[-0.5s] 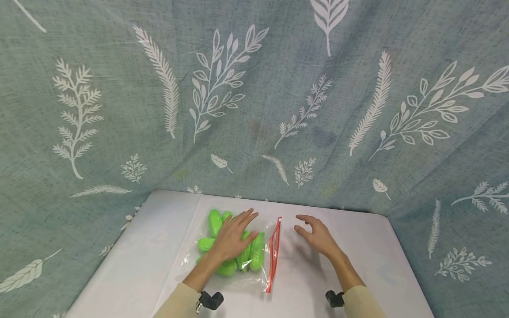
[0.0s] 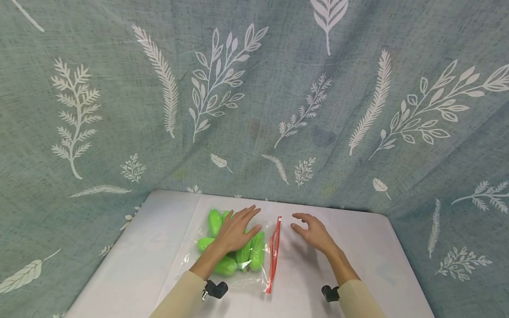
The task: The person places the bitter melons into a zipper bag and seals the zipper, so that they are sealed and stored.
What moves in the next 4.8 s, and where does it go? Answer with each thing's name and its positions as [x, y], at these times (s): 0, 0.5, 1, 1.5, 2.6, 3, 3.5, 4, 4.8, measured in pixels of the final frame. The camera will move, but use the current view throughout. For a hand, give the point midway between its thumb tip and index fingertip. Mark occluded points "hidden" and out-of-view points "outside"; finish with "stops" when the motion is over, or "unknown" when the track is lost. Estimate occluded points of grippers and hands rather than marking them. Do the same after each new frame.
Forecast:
clear zipper bag of green bitter melons: [235, 251] [235, 251] [233, 251] [225, 255] [224, 254] [224, 254] [229, 251] stops
left hand: [250, 217] [259, 217] [261, 219] [263, 221] [260, 218] [257, 215] [253, 209] [246, 203] [245, 203]
right hand: [282, 219] [275, 219] [268, 222] [263, 223] [259, 234] [258, 248] [261, 267] [266, 284] [266, 285]

